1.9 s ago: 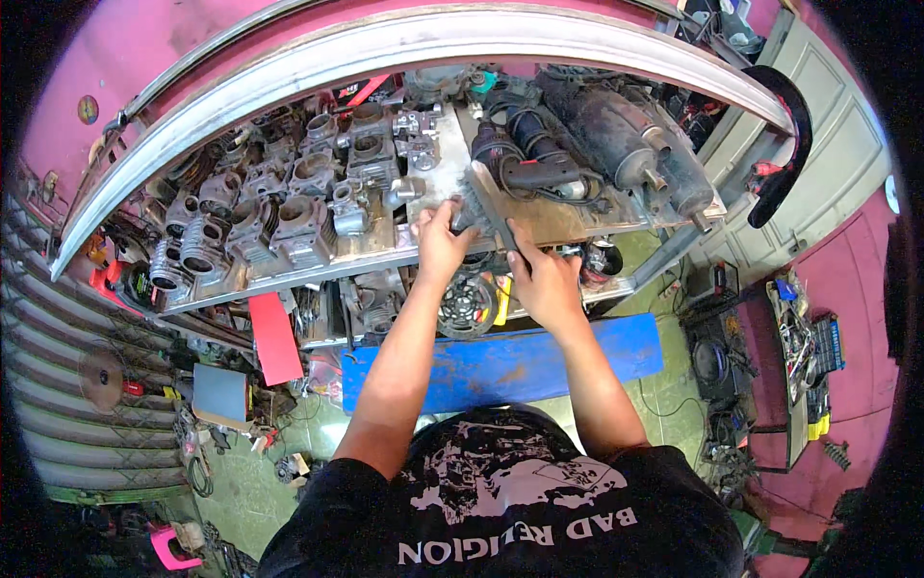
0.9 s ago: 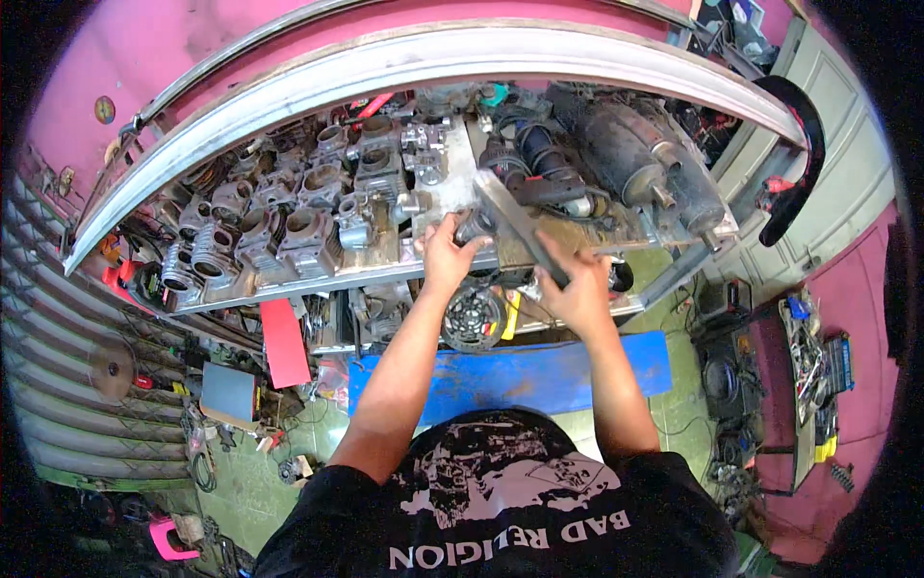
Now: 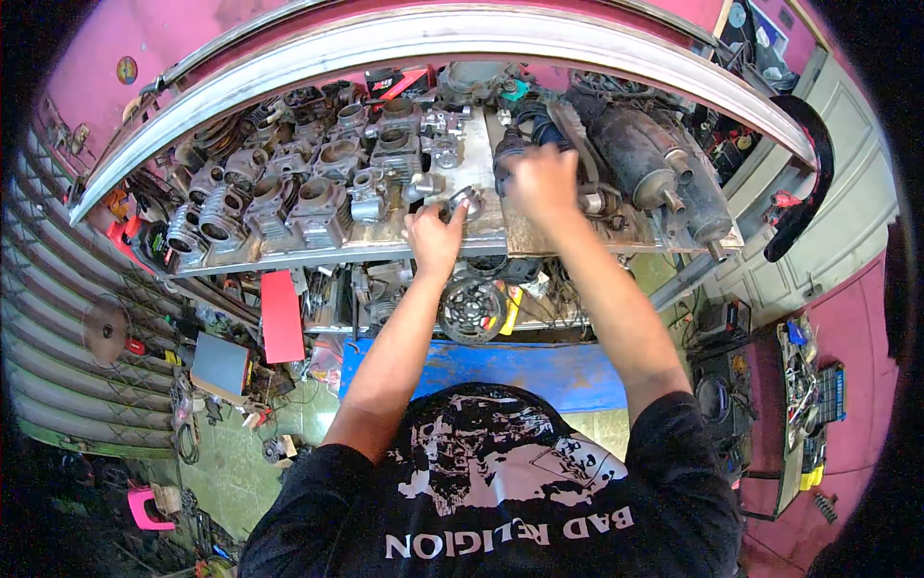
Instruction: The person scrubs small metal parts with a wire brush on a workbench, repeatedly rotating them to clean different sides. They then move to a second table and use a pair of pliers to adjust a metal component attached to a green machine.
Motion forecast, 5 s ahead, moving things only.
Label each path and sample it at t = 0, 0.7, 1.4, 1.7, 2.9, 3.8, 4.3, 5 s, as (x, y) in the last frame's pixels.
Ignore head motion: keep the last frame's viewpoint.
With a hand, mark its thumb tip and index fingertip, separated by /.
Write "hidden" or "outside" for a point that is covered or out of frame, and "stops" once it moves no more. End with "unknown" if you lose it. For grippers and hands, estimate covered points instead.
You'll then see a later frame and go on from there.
long flat metal file: (569, 133) (574, 139) (574, 139) (574, 139) (573, 132) (485, 161) (484, 184) (484, 184)
left hand: (465, 204)/(442, 206) (466, 218)/(455, 200) (455, 212)/(446, 195) (438, 206)/(429, 196) (576, 146)/(561, 144) (490, 184)/(472, 181) (465, 304)/(464, 292) (345, 459)/(343, 451)
right hand: (518, 183)/(509, 159) (462, 198)/(482, 195) (469, 195)/(461, 185) (461, 203)/(456, 188) (584, 162)/(591, 162) (484, 211)/(488, 193) (493, 283)/(503, 252) (520, 541)/(525, 543)

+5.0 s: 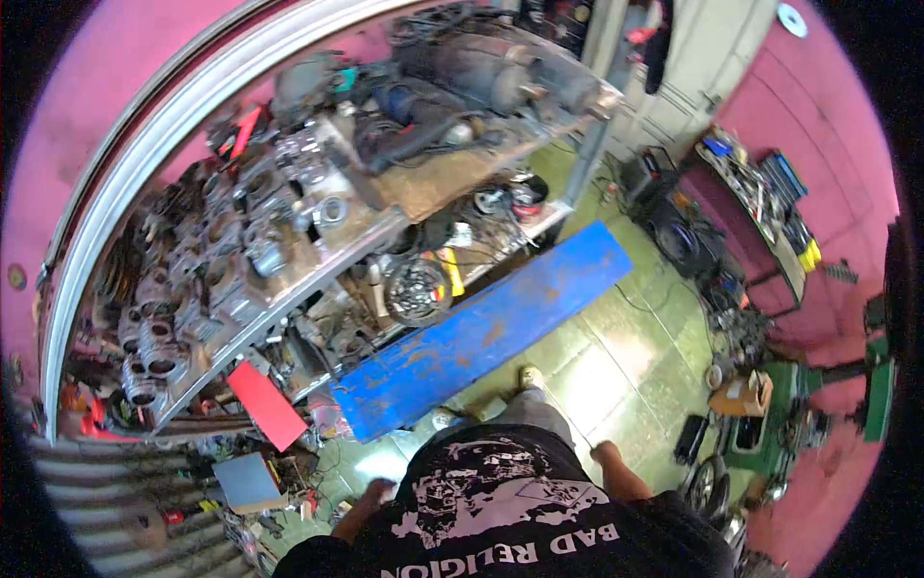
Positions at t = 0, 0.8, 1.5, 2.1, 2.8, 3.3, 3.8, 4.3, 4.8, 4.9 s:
left hand: (398, 488)/(392, 482) (497, 375)/(489, 374) (521, 360)/(517, 357) (575, 288)/(566, 289) (614, 282)/(602, 286) (647, 261)/(637, 263) (637, 263)/(629, 265) (723, 205)/(717, 210) (769, 173)/(777, 197) (766, 172)/(775, 198)
right hand: (591, 455)/(596, 454) (617, 484)/(617, 487) (619, 478)/(617, 481) (677, 396)/(676, 399) (643, 424)/(640, 427) (698, 386)/(696, 388) (696, 387)/(694, 385) (744, 260)/(738, 264) (755, 202)/(744, 203) (755, 200)/(744, 202)

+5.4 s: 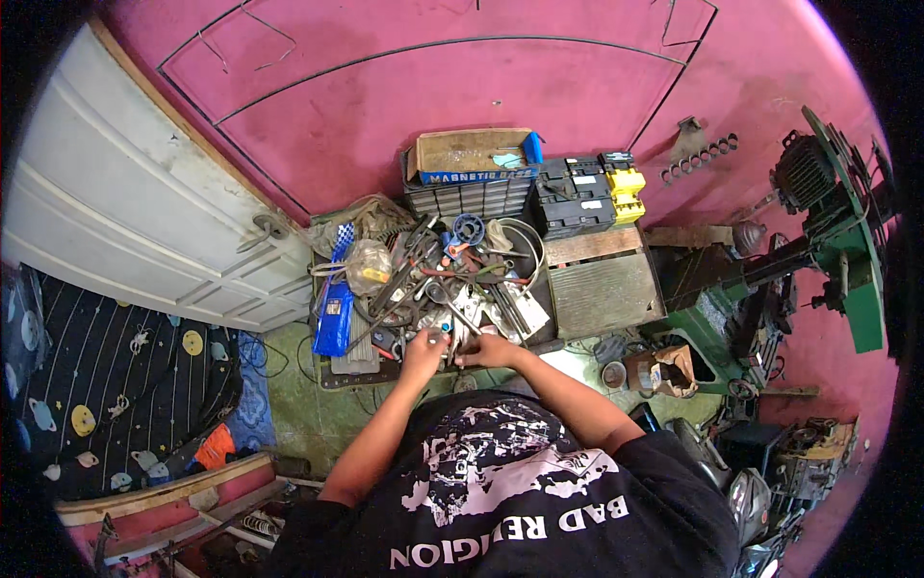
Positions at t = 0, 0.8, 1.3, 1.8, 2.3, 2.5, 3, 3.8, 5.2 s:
steel locking pliers: hidden (471, 341) (466, 321) (493, 314) (629, 253) (675, 243) (723, 148) (723, 139) (729, 153)
left hand: (446, 336)/(442, 332) (461, 336)/(454, 341) (441, 326)/(432, 339) (464, 354)/(465, 359) (600, 291)/(595, 282) (656, 269)/(652, 244) (731, 176)/(722, 149) (732, 160)/(721, 150) (469, 346)/(461, 337)
right hand: (457, 360)/(462, 353) (468, 341)/(469, 345) (469, 324)/(471, 331) (510, 341)/(509, 346) (626, 315)/(628, 302) (659, 293)/(669, 282) (732, 185)/(734, 173) (731, 181)/(733, 169) (529, 334)/(526, 325)

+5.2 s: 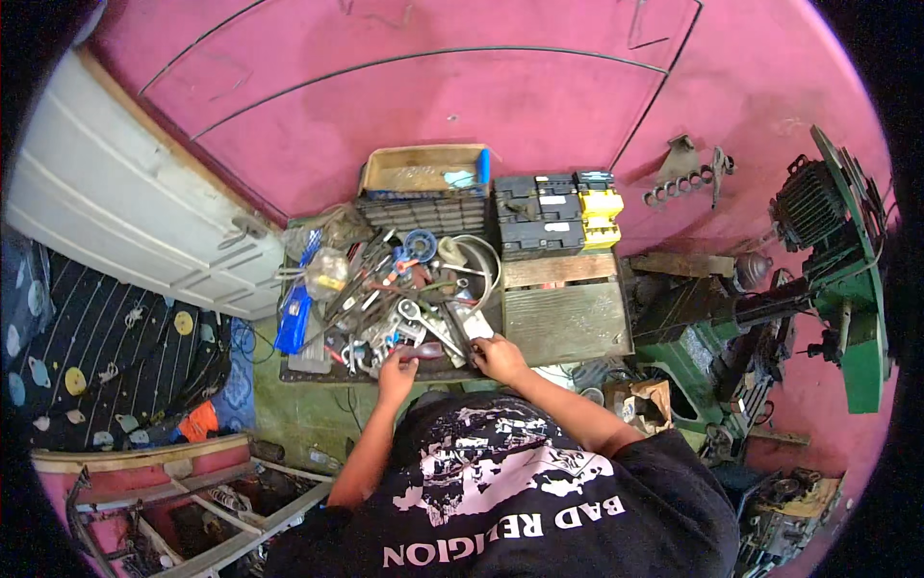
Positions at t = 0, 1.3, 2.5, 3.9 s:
steel locking pliers: (719, 171) (719, 171) (719, 171) (697, 156)
chrome ratchet wrench: (427, 327) (590, 292) (724, 143) (730, 124)
left hand: (416, 359)/(411, 350) (570, 310)/(581, 294) (737, 147)/(721, 144) (734, 112)/(723, 110)
right hand: (477, 355)/(476, 344) (605, 267)/(607, 259) (724, 156)/(719, 152) (692, 175)/(713, 153)

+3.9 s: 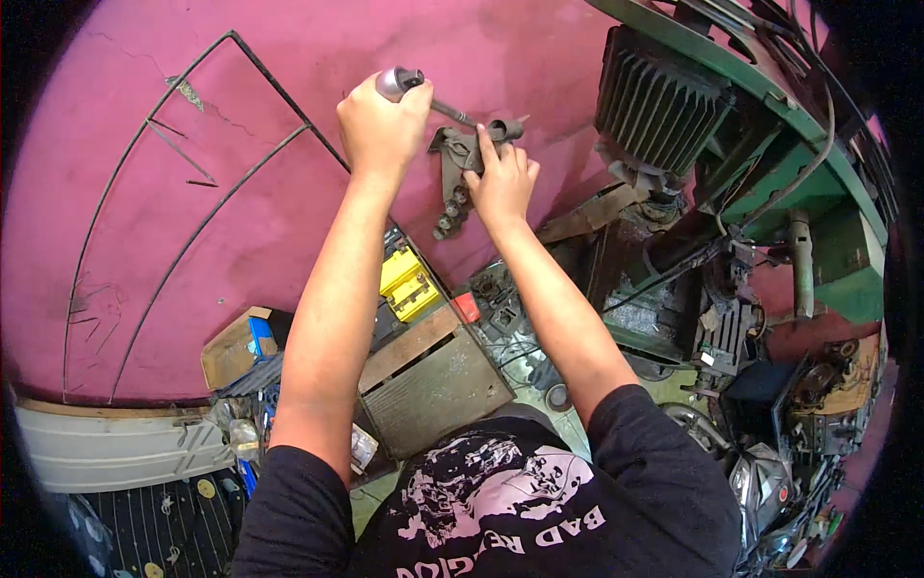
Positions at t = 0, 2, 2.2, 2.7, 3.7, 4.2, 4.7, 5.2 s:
steel locking pliers: (461, 149) (462, 149) (476, 144) (486, 140) (525, 153) stops
chrome ratchet wrench: (433, 101) (464, 121) (471, 119) (477, 116) (513, 132) stops
left hand: (421, 82)/(410, 92) (430, 195)/(422, 187) (449, 227)/(419, 208) (451, 230)/(434, 215) (404, 241)/(383, 214) (359, 448)/(353, 439) (358, 483)/(349, 476) (307, 468)/(300, 459)
right hand: (469, 175)/(478, 129) (486, 165)/(472, 133) (508, 127)/(504, 109) (511, 119)/(509, 115) (538, 159)/(536, 161) (529, 371)/(533, 362) (418, 371)/(412, 362) (348, 438)/(336, 425)

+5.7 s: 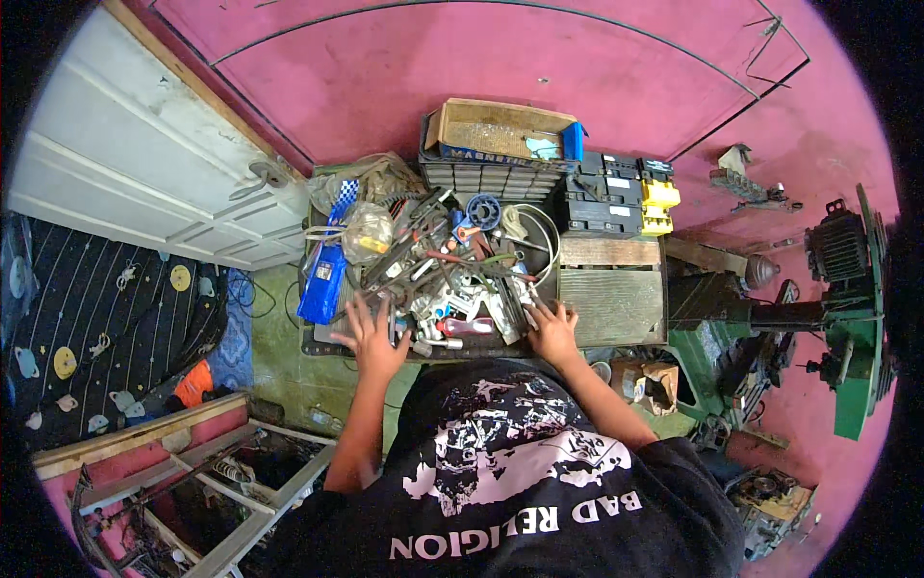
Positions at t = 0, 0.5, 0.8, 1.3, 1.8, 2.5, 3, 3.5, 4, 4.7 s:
thin dark metal tool: hidden hidden hidden hidden (432, 300) (637, 331) (759, 231) (769, 187) (766, 170) (772, 194)
left hand: (405, 333)/(385, 300) (414, 321)/(396, 300) (412, 302)/(402, 297) (397, 256)/(390, 261) (389, 273)/(391, 281) (576, 320)/(589, 319) (763, 248)/(774, 207) (773, 211)/(790, 181) (776, 195)/(772, 165) (769, 202)/(772, 191)
right hand: (531, 332)/(527, 305) (477, 309)/(462, 282) (466, 282)/(451, 257) (447, 268)/(443, 253) (451, 316)/(456, 307) (667, 348)/(666, 335) (744, 256)/(751, 249) (756, 193)/(760, 187) (749, 193)/(757, 184) (686, 321)/(688, 313)

